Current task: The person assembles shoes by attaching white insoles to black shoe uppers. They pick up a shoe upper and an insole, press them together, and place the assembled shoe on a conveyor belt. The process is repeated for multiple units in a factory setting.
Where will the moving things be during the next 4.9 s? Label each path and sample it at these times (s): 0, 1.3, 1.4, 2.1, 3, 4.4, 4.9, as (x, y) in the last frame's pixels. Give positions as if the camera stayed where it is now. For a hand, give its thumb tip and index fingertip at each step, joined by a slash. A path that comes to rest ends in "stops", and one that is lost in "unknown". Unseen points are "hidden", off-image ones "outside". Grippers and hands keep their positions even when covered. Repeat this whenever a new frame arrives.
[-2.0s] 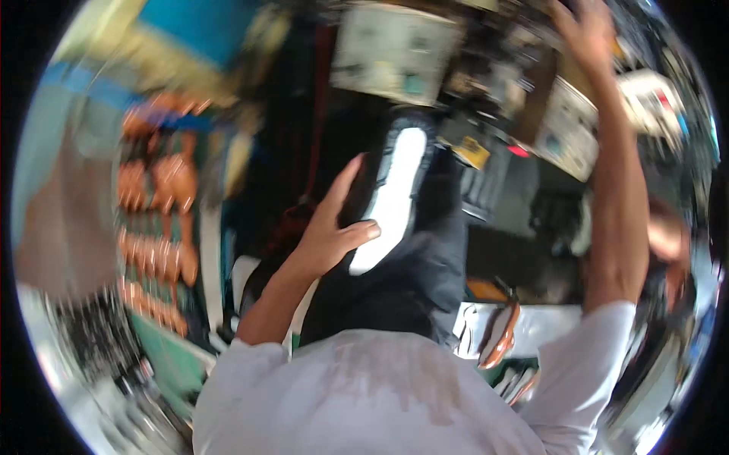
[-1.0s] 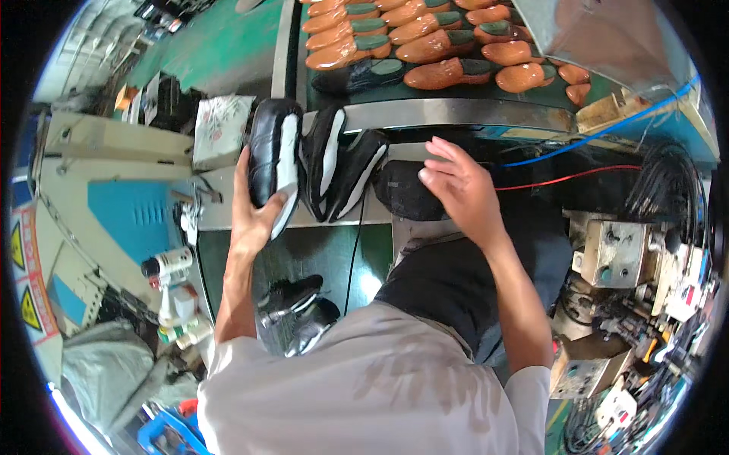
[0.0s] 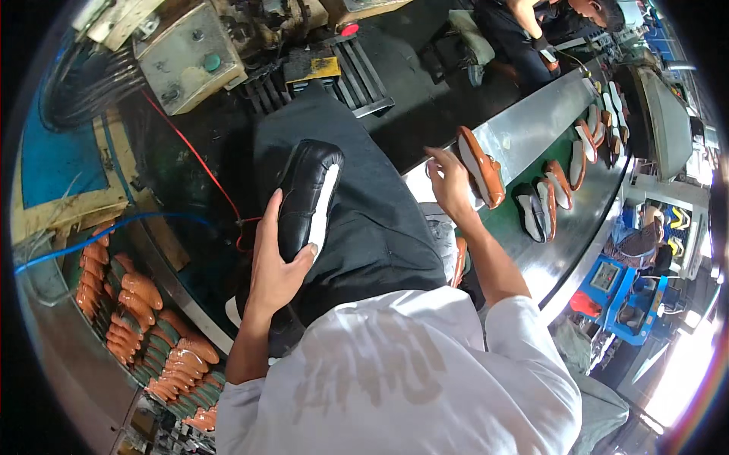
black shoe with white insole: (309, 199) (320, 198) (321, 201) (264, 233) (348, 383) hidden hidden
black shoe with white insole: (392, 392) (392, 392) (392, 392) (392, 392) (392, 392) (219, 390) (291, 159)
metal lasting pliers: hidden (356, 100) (371, 81) (346, 105) (420, 90) hidden hidden
left hand: (309, 249)/(280, 193) (321, 202)/(292, 172) (322, 205)/(294, 176) (263, 251)/(234, 230) (358, 392)/(355, 391) (246, 363)/(192, 383) (241, 135)/(223, 100)
right hand: (425, 168)/(427, 152) (370, 120)/(372, 107) (369, 132)/(371, 119) (350, 134)/(355, 130) (419, 110)/(426, 113) (256, 285)/(249, 297) (306, 187)/(308, 121)

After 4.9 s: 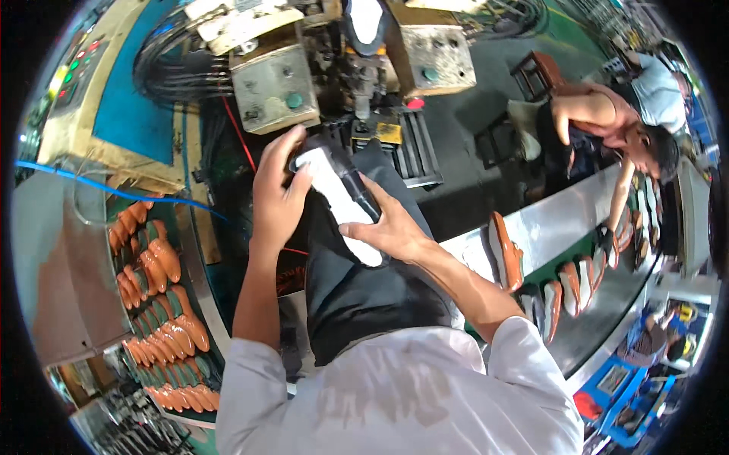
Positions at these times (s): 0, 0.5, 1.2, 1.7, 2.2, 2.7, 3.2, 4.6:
black shoe with white insole: (366, 23) (366, 23) (371, 10) (272, 50) (275, 127) (316, 107) (338, 70) (337, 448)
black shoe with white insole: (339, 202) (387, 205) (451, 122) outside outside outside hidden hidden
left hand: (306, 171)/(300, 139) (362, 164)/(360, 162) (334, 32)/(340, 37) (229, 66)/(272, 63) (232, 161)/(276, 156) (292, 158)/(292, 141) (336, 140)/(314, 110) (339, 441)/(338, 451)
right hand: (345, 228)/(361, 177) (398, 270)/(382, 232) (433, 182)/(434, 139) (345, 39)/(348, 8) (343, 43)/(350, 11) (337, 1)/outside outside (284, 172)/(285, 171)

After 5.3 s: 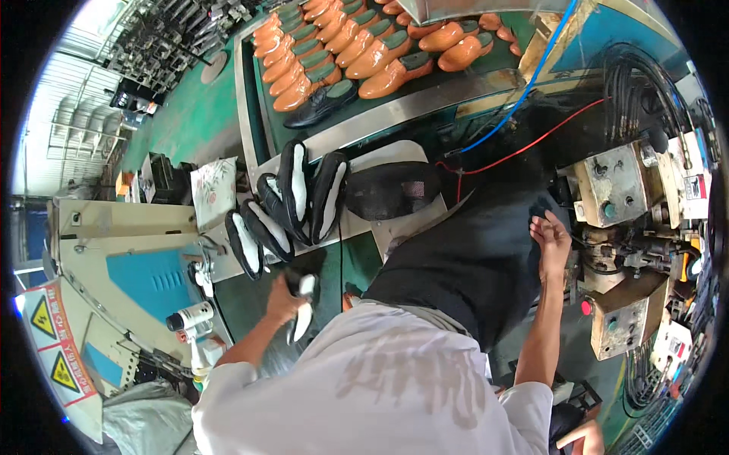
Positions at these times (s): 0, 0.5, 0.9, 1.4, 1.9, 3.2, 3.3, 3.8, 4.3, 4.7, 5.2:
black shoe with white insole: hidden hidden hidden hidden hidden (629, 222) (614, 219) (561, 213) (565, 232) (590, 259) (601, 260)
black shoe with white insole: (301, 307) (510, 181) (565, 309) (550, 299) (545, 298) (676, 283) (674, 283) (676, 285) (678, 272) (689, 259) hidden
left hand: (308, 296)/(288, 267) (521, 150)/(518, 121) (601, 271)/(608, 271) (572, 286)/(572, 265) (569, 264)/(569, 263) (636, 206)/(627, 214) (624, 200)/(616, 207) (561, 198)/(563, 203) (570, 220)/(570, 214) (593, 252)/(594, 238) (608, 254)/(602, 239)
right hand: (544, 221)/(545, 211) (483, 223)/(515, 185) (535, 319)/(549, 308) (529, 313)/(549, 313) (497, 315)/(530, 302) (647, 276)/(669, 277) (645, 275)/(666, 277) (645, 278)/(667, 279) (649, 261)/(672, 262) (679, 242)/(694, 247) (673, 254)/(687, 260)

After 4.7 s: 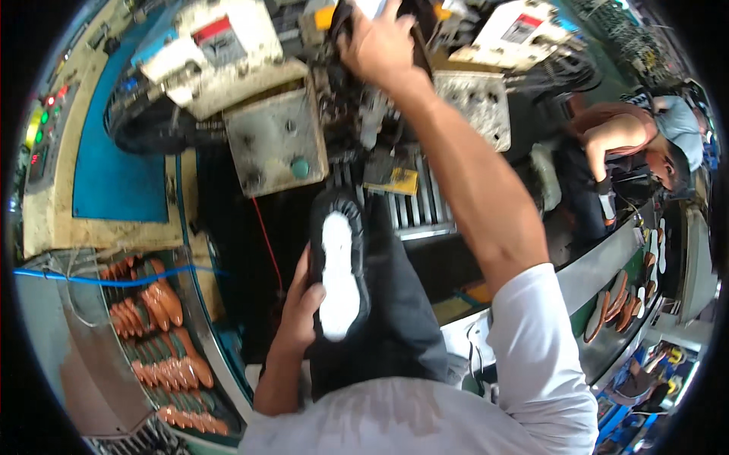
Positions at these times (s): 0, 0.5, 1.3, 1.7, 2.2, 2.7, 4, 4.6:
black shoe with white insole: (338, 267) (341, 251) (378, 325) (373, 326) (377, 327) stops
metal lasting pliers: (475, 345) (475, 345) (476, 338) (481, 337) (409, 308) (413, 287) (408, 299) (400, 298)
left hand: (322, 287)/(320, 241) (325, 263)/(320, 229) (374, 327)/(352, 294) (383, 293)/(373, 263) (384, 296)/(374, 267) (388, 302)/(372, 268) (384, 297)/(371, 266) (390, 306)/(367, 264)
right hand: (345, 39)/outside (345, 78)/(367, 29) (474, 346)/(484, 335) (477, 337)/(480, 330) (415, 317)/(425, 321) (410, 300)/(419, 308) (410, 310)/(419, 310) (407, 306)/(421, 299)

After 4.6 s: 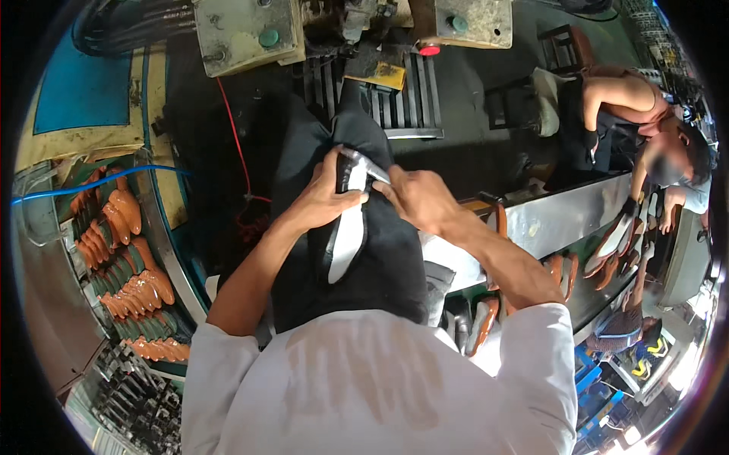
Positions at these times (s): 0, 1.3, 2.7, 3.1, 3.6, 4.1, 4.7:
black shoe with white insole: (347, 218) (353, 224) (394, 212) (394, 210) (395, 210) (419, 214) (357, 195)
metal lasting pliers: (369, 168) (411, 163) (497, 285) (462, 249) (452, 243) (454, 263) hidden
left hand: (360, 193)/(335, 143) (357, 213)/(339, 162) (431, 238)/(439, 213) (427, 235)/(438, 208) (432, 241)/(437, 211) (434, 236)/(454, 196) (338, 282)/(302, 184)
right hand: (379, 189)/(397, 182) (413, 185)/(420, 173) (478, 280)/(463, 277) (463, 260)/(449, 264) (449, 265)/(460, 258) (444, 279)/(458, 278) (406, 167)/(379, 140)

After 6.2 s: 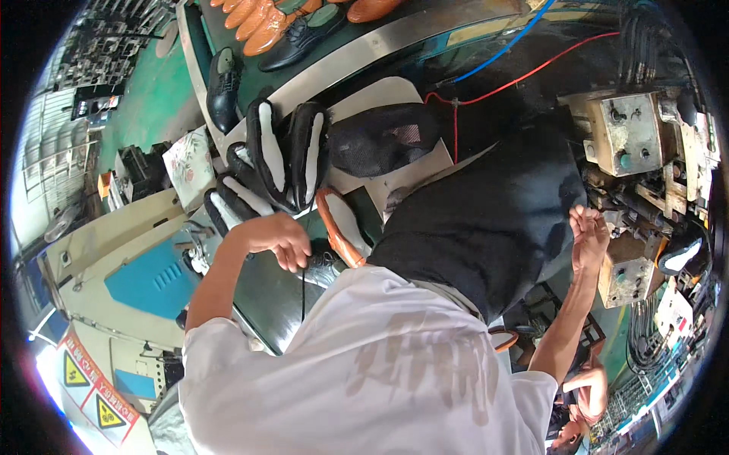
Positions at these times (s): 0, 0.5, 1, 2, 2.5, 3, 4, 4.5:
black shoe with white insole: (223, 90) (223, 90) (223, 90) (226, 60) (271, 68) hidden hidden hidden
black shoe with white insole: (322, 264) (304, 252) (340, 134) (543, 221) (487, 184) (473, 194) (478, 194) (453, 205)
left hand: (306, 246)/(301, 259) (297, 248)/(290, 245) (363, 209)/(371, 166) (214, 72)/(209, 60) (526, 130)/(554, 115) (598, 272)/(609, 264) (607, 269)/(609, 252) (569, 267)/(576, 247)
right hand: (587, 212)/(586, 212) (576, 196)/(571, 203) (494, 164)/(450, 160) (541, 221)/(523, 194) (529, 243)/(566, 220) (541, 285)/(547, 270) (538, 284)/(567, 271) (561, 290)/(563, 267)

